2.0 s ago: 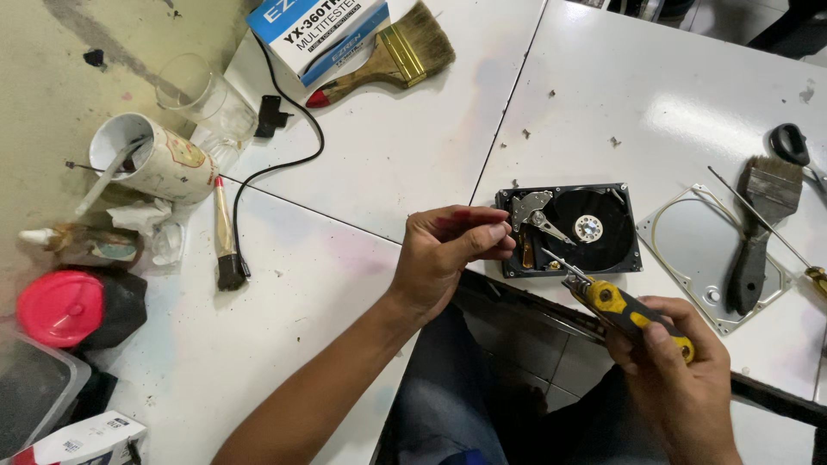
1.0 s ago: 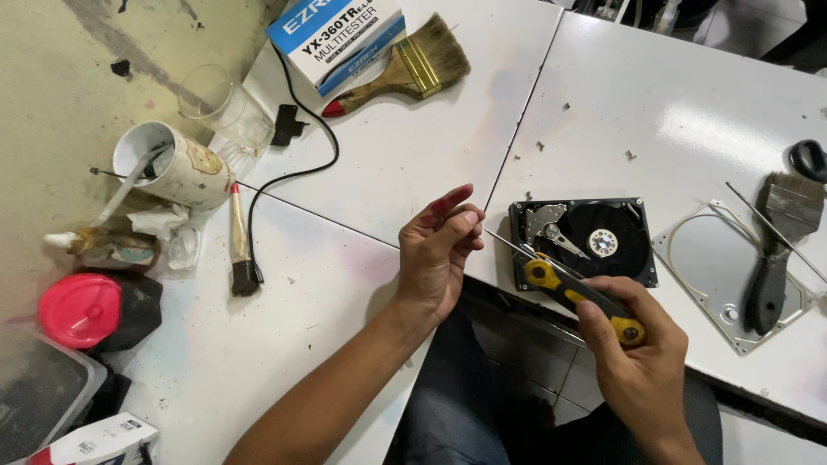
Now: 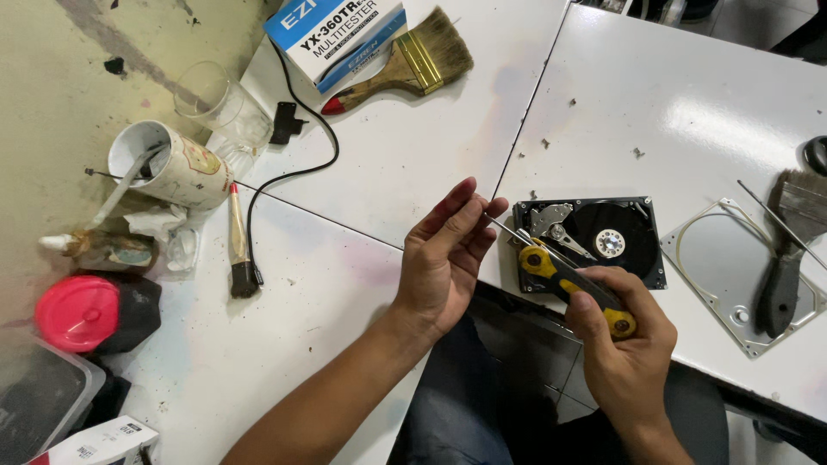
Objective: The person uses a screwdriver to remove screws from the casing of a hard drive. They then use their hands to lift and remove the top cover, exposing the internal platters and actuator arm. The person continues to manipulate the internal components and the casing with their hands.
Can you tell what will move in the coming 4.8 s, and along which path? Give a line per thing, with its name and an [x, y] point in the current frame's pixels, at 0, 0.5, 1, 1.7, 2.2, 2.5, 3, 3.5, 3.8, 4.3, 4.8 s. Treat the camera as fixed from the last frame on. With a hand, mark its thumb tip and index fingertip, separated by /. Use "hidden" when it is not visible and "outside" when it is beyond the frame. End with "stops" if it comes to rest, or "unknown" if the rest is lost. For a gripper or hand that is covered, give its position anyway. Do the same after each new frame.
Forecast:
yellow and black folding screwdriver set: [572, 288] [575, 292] [572, 293] [563, 292] [539, 278] [536, 277] [537, 280] [530, 289] [499, 282] [468, 248] [469, 247]
tiny screw: [485, 213] [485, 211] [485, 214] [491, 219] [480, 201] [480, 198] [485, 201] [497, 214] [475, 208] [427, 174] [427, 172]
left hand: [477, 208]/[473, 185] [478, 212]/[476, 189] [477, 215]/[476, 190] [481, 222]/[474, 185] [471, 204]/[468, 176] [477, 209]/[470, 176] [491, 219]/[474, 182] [503, 238]/[487, 191] [487, 237]/[466, 184] [423, 166]/[419, 147] [425, 171]/[421, 152]
right hand: [580, 293]/[583, 279] [585, 296]/[585, 283] [583, 298]/[583, 286] [589, 304]/[580, 285] [562, 287]/[552, 277] [565, 287]/[552, 276] [571, 289]/[555, 277] [567, 293]/[537, 274] [531, 281]/[484, 276] [495, 250]/[482, 245] [492, 247]/[487, 243]

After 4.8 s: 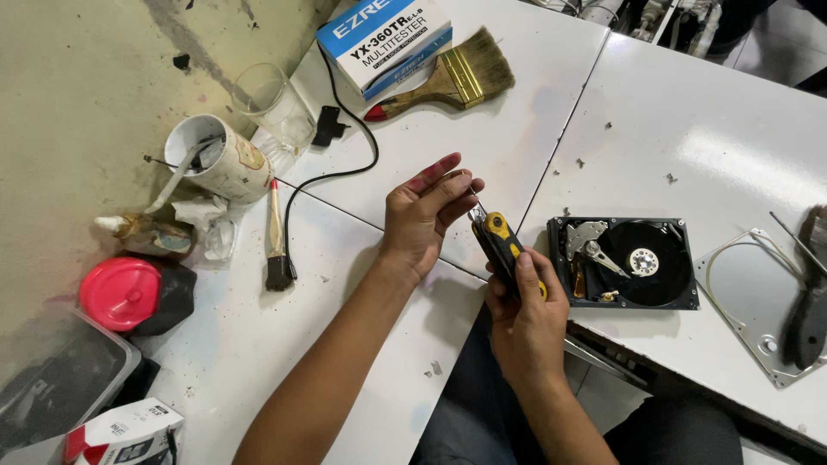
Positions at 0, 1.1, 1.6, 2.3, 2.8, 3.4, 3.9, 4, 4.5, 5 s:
yellow and black folding screwdriver set: [504, 254] [504, 255] [728, 291] [762, 298] [750, 294] stops
tiny screw: [467, 180] hidden hidden hidden hidden hidden hidden hidden [646, 254] [647, 262]
left hand: [467, 178]/[461, 161] [425, 166]/[445, 153] [432, 173]/[448, 177] [489, 150]/[539, 151] [532, 156]/[616, 139] [549, 165]/[615, 152] [631, 246]/[626, 247] [635, 249]/[622, 255] [642, 261]/[642, 257] [635, 285]/[644, 281]
right hand: [525, 256]/[519, 252] [524, 262]/[519, 253] [744, 295]/[748, 285] [768, 300]/[802, 284] [585, 253]/[578, 236] [584, 258]/[585, 259] [635, 257]/[628, 248] [641, 262]/[635, 249] [648, 269]/[651, 260] [646, 297]/[655, 285]

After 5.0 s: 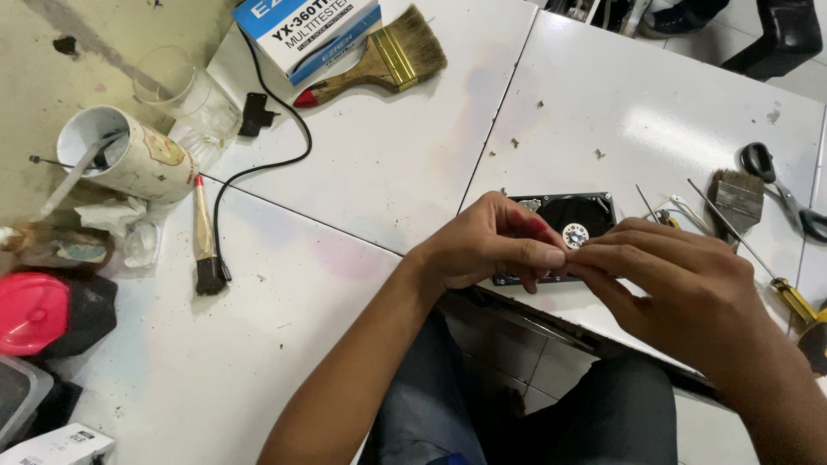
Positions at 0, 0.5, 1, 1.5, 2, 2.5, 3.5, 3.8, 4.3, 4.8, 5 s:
yellow and black folding screwdriver set: [667, 221] [667, 221] [667, 221] [667, 221] [667, 221] [667, 221] [667, 221] [667, 221] [670, 260] [633, 290] [621, 286]
left hand: [557, 260]/[567, 255] [564, 250]/[570, 250] [515, 254]/[520, 198] [516, 255]/[522, 198] [513, 256]/[519, 199] [514, 257]/[517, 199] [514, 254]/[516, 199] [522, 267]/[525, 188] [506, 307]/[545, 191] [504, 293]/[543, 197] [505, 293]/[544, 197]
right hand: [568, 271]/[574, 259] [579, 241]/[580, 247] [536, 278]/[531, 275] [528, 280]/[518, 282] [523, 279]/[522, 285] [532, 278]/[539, 290] [530, 279]/[524, 277] [664, 259]/[670, 236] [659, 276]/[685, 241] [638, 314]/[610, 266] [632, 313]/[604, 267]

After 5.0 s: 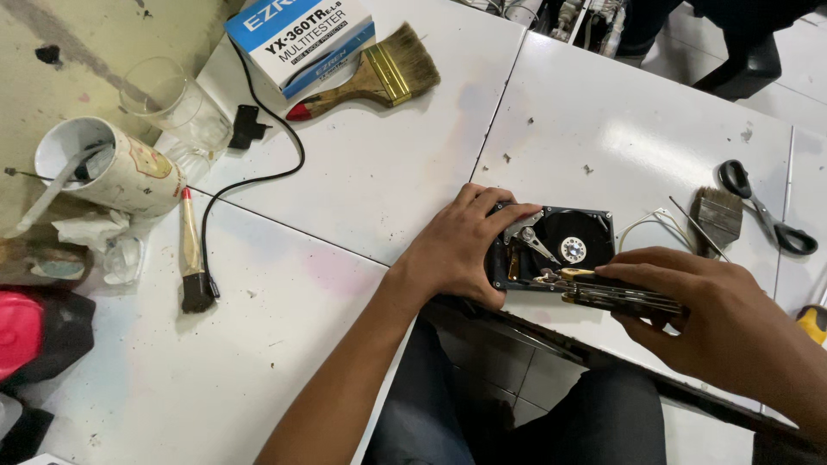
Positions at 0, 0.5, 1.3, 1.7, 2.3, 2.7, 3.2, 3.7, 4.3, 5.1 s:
yellow and black folding screwdriver set: [620, 294] [614, 292] [618, 290] [616, 295] [614, 293] [605, 286] [547, 261] [540, 261] [581, 254] [575, 247]
open hard drive: [553, 251] [551, 251] [552, 250] [552, 250] [552, 251] [551, 249] [540, 249] [532, 249] [556, 246] [557, 237]
left hand: [501, 302]/[538, 208] [500, 303]/[537, 210] [514, 268]/[533, 200] [506, 252]/[526, 197] [508, 256]/[526, 199] [514, 264]/[529, 200] [499, 309]/[533, 194] [498, 305]/[533, 196] [501, 295]/[532, 194] [502, 286]/[525, 179]
right hand: [625, 321]/[597, 276] [621, 318]/[597, 273] [622, 315]/[600, 272] [623, 320]/[597, 278] [624, 318]/[598, 277] [624, 307]/[573, 262] [538, 282]/[526, 245] [524, 278]/[521, 244] [562, 245]/[551, 200] [581, 217]/[595, 239]

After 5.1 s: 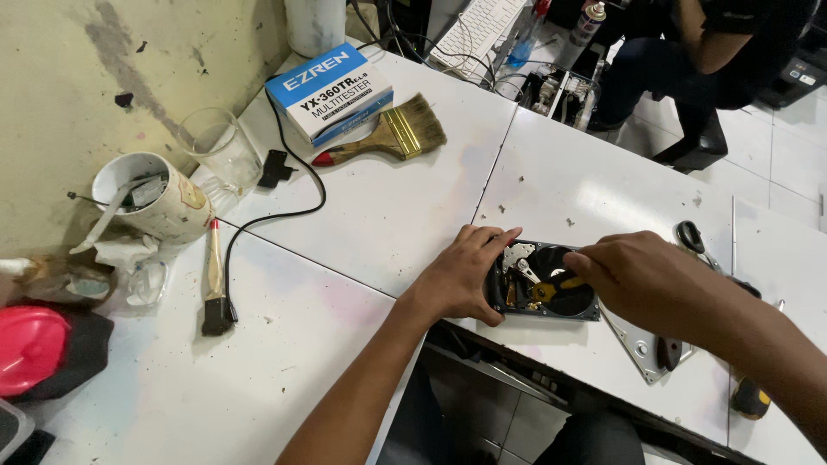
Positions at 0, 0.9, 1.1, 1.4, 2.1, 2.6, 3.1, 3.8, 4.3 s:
yellow and black folding screwdriver set: [563, 285] [561, 280] [557, 278] [546, 275] [543, 267] [557, 285] [549, 286] [556, 272] [551, 284]
left hand: [497, 322]/[517, 228] [498, 322]/[521, 234] [498, 320]/[523, 236] [498, 319]/[525, 243] [500, 322]/[525, 247] stops
right hand: [567, 261]/[578, 281] [579, 296]/[541, 275] [568, 293]/[554, 271] [539, 301]/[542, 259] [520, 277]/[530, 233] [552, 309]/[543, 271] [534, 284]/[525, 247] [538, 279]/[582, 257] [543, 278]/[555, 249]

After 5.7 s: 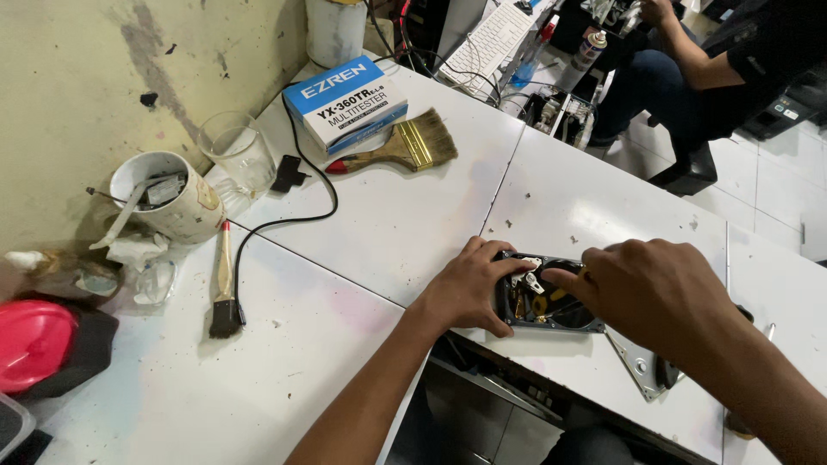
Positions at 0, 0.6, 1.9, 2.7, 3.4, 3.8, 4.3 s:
yellow and black folding screwdriver set: [566, 292] [564, 302] [575, 314] [593, 289] [586, 303] [588, 303] [580, 315]
open hard drive: [550, 292] [550, 291] [549, 281] stops
left hand: [506, 335]/[532, 265] [507, 336]/[533, 266] [524, 345]/[534, 239] stops
right hand: [606, 301]/[557, 261] [578, 334]/[544, 278] [572, 334]/[544, 323] [608, 327]/[581, 270] [563, 298]/[629, 320] [605, 316]/[570, 284] [556, 309]/[579, 310]

